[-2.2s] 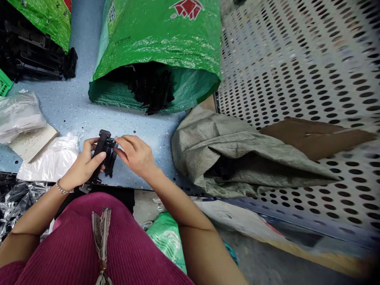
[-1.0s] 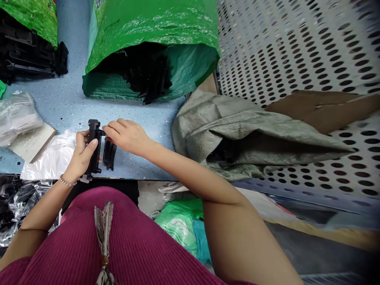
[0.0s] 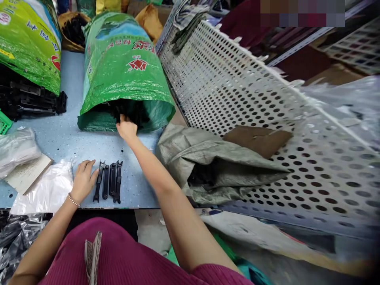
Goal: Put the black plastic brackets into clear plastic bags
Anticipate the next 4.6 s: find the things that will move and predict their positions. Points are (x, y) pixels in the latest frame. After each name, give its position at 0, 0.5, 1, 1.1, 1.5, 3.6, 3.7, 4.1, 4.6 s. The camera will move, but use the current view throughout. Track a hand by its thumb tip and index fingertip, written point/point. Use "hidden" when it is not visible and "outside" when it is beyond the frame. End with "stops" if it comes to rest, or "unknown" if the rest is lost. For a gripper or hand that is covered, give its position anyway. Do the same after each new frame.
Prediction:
black plastic bracket: hidden hidden hidden hidden hidden hidden (89, 165) (84, 174) (94, 176)
black plastic bracket: hidden (130, 169) (130, 169) (130, 169) (127, 173) (99, 182) stops
black plastic bracket: hidden (96, 164) (94, 169) (92, 174) (95, 171) (112, 185) stops
left hand: (98, 169)/(97, 161) (103, 157)/(101, 156) (95, 161)/(97, 164) (95, 166)/(93, 163) (102, 171)/(99, 162) unknown
right hand: (120, 124)/(121, 117) (104, 153)/(105, 149) (97, 183)/(101, 185) (110, 177)/(111, 177) (129, 168)/(118, 171) (98, 166)/(100, 171) (91, 183)/(98, 182) (116, 167)/(116, 165) (95, 197)/(95, 186)

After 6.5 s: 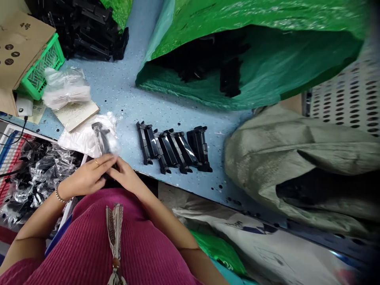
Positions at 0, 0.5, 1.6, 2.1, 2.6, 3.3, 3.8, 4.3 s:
black plastic bracket: (147, 142) (147, 142) (114, 125) (114, 146) hidden hidden hidden hidden
black plastic bracket: (165, 150) (165, 150) (165, 150) (165, 150) (165, 150) (151, 147) (120, 133) (102, 145)
clear plastic bag: hidden hidden hidden hidden hidden hidden (94, 136) (102, 144)
left hand: (108, 179)/(123, 163) (42, 152)/(43, 152) (97, 141)/(100, 141) (96, 151)/(109, 138) (62, 173)/(64, 171) (109, 143)/(107, 146) (87, 143)/(95, 142) (106, 174)/(121, 160)
right hand: (104, 168)/(105, 165) (111, 169)/(106, 164) (116, 135)/(113, 137) (114, 151)/(110, 158) (110, 169)/(104, 162) (154, 154)/(153, 150) (117, 141)/(116, 141) (106, 157)/(104, 159)

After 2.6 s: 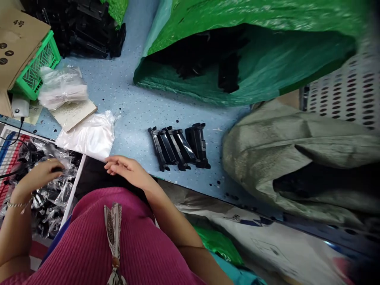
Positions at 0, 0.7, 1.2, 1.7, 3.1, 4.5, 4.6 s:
black plastic bracket: (161, 148) (149, 145) (117, 132) (99, 145) hidden hidden hidden
black plastic bracket: (179, 148) (179, 148) (179, 148) (179, 148) (138, 141) (103, 148) (94, 160)
clear plastic bag: hidden hidden (91, 136) (100, 143) hidden hidden hidden
clear plastic bag: hidden hidden hidden hidden (99, 140) (102, 144) (95, 158)
left hand: (61, 174)/(63, 172) (107, 143)/(105, 146) (85, 143)/(93, 142) (105, 173)/(119, 159) (101, 142)/(98, 146) (108, 173)/(121, 157) (101, 192)/(112, 177)
right hand: (109, 169)/(102, 162) (152, 152)/(151, 148) (115, 141)/(114, 140) (104, 157)/(103, 158) (134, 149)/(131, 144) (107, 153)/(105, 154) (105, 178)/(97, 165)

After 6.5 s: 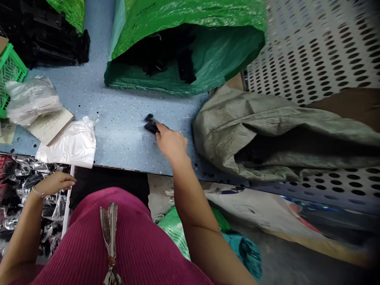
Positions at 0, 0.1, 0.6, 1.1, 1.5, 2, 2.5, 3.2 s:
black plastic bracket: (156, 127) (149, 129) (140, 136) (94, 139) (99, 138) (107, 142) (86, 161) (130, 152)
clear plastic bag: hidden hidden (83, 146) (77, 147) (80, 149) (79, 147) (77, 151) (106, 161)
left hand: (75, 181)/(76, 183) (82, 173)/(86, 173) (82, 152)/(81, 155) (62, 156)/(72, 150) (85, 155)/(83, 138) (69, 155)/(78, 155) (80, 167)/(85, 150) (90, 163)/(99, 148)
right hand: (160, 134)/(157, 127) (150, 138)/(143, 130) (142, 141)/(146, 136) (99, 144)/(97, 142) (100, 143)/(96, 145) (106, 146)/(99, 147) (92, 163)/(95, 166) (126, 159)/(116, 158)

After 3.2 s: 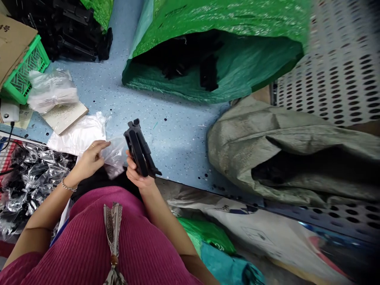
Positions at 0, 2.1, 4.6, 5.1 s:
left hand: (99, 156)/(109, 143) (70, 173)/(68, 169) unknown
right hand: (135, 157)/(124, 155) (117, 159)/(116, 165) unknown

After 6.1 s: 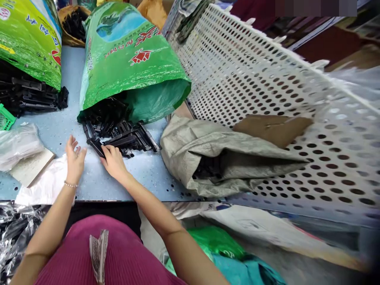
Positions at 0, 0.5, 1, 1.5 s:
black plastic bracket: (98, 147) (100, 180) (97, 178) hidden
black plastic bracket: (121, 142) (121, 142) (121, 142) (98, 171)
left hand: (88, 145)/(78, 134) (102, 165)/(104, 169) (97, 167)/(95, 171) (94, 160)/(98, 149)
right hand: (100, 159)/(97, 147) (102, 163)/(106, 165) (106, 160)/(105, 159) (103, 165)/(99, 178)

